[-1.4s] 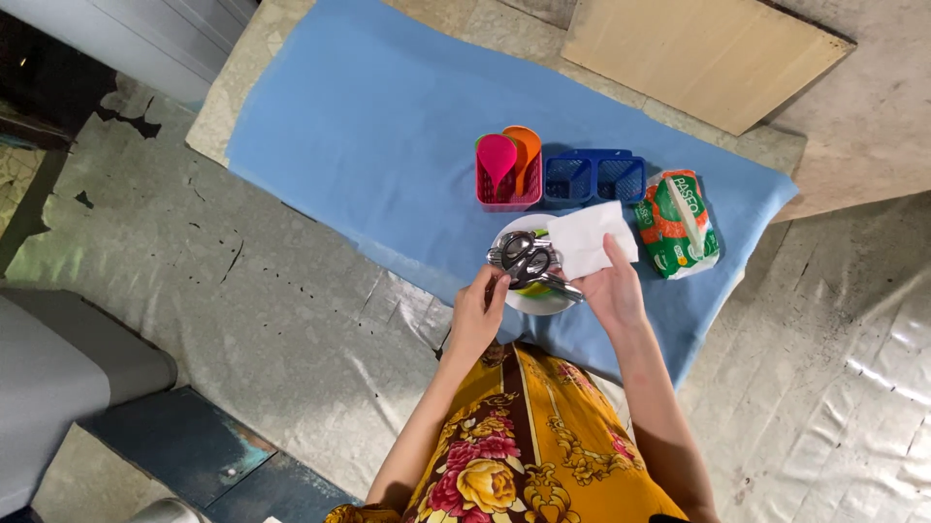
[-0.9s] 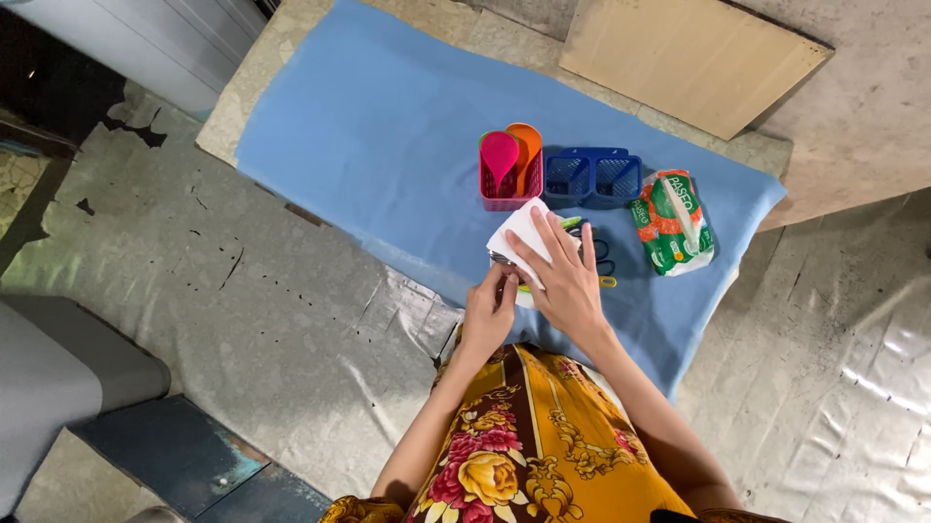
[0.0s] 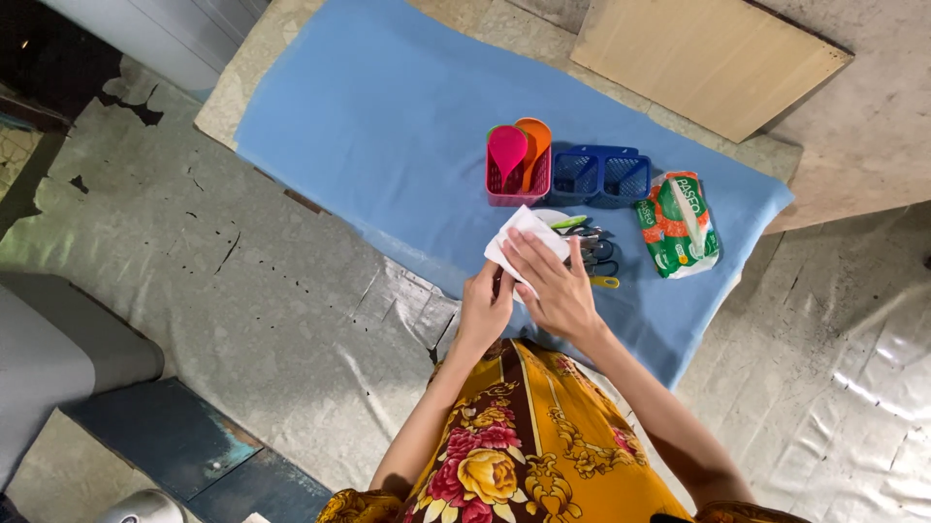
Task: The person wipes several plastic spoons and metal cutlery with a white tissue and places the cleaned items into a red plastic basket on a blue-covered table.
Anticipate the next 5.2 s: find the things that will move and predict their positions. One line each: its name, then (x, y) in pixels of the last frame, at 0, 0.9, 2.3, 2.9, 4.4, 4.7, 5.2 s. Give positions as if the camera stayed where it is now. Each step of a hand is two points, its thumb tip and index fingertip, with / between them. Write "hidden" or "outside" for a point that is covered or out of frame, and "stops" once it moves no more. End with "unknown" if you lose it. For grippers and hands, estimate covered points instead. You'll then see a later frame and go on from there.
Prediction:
white tissue: (525, 244) (526, 246) (519, 230) (554, 209) (545, 242) (578, 232) (520, 245)
black-handled scissors: hidden (511, 249) hidden (517, 242) (538, 260) (522, 251) hidden
right hand: (515, 287)/(503, 243) (519, 292)/(515, 242) (510, 249)/(507, 229) (566, 222)/(555, 190) (552, 253)/(549, 242) (630, 226)/(576, 220) (508, 275)/(500, 238)

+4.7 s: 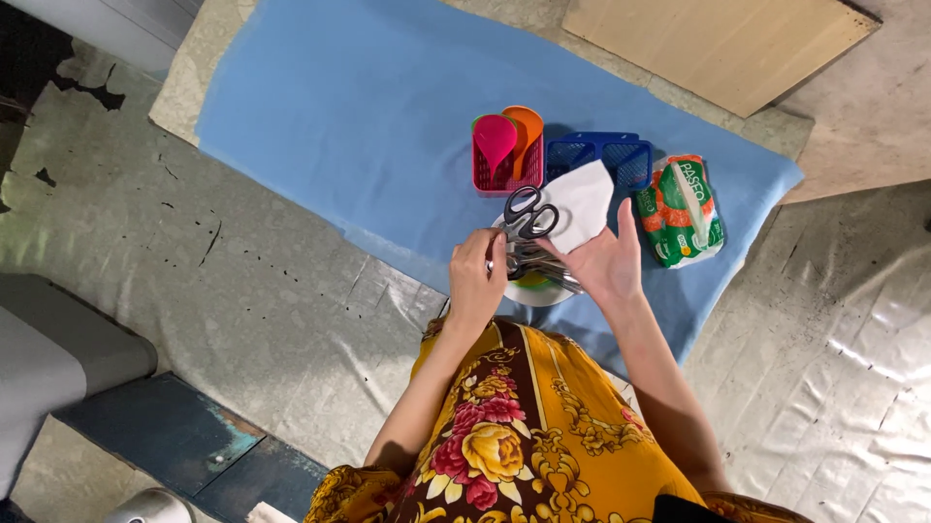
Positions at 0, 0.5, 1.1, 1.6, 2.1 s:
white tissue: (576, 203) (517, 219) (517, 222) (542, 201) (542, 192)
left hand: (501, 233)/(508, 238) (501, 246)/(508, 249) (507, 242)/(510, 251) (508, 236)/(515, 239) (505, 213)/(513, 223)
right hand: (630, 195)/(574, 191) (506, 251)/(496, 213) (516, 263)/(503, 216) (541, 246)/(536, 189) (540, 232)/(535, 186)

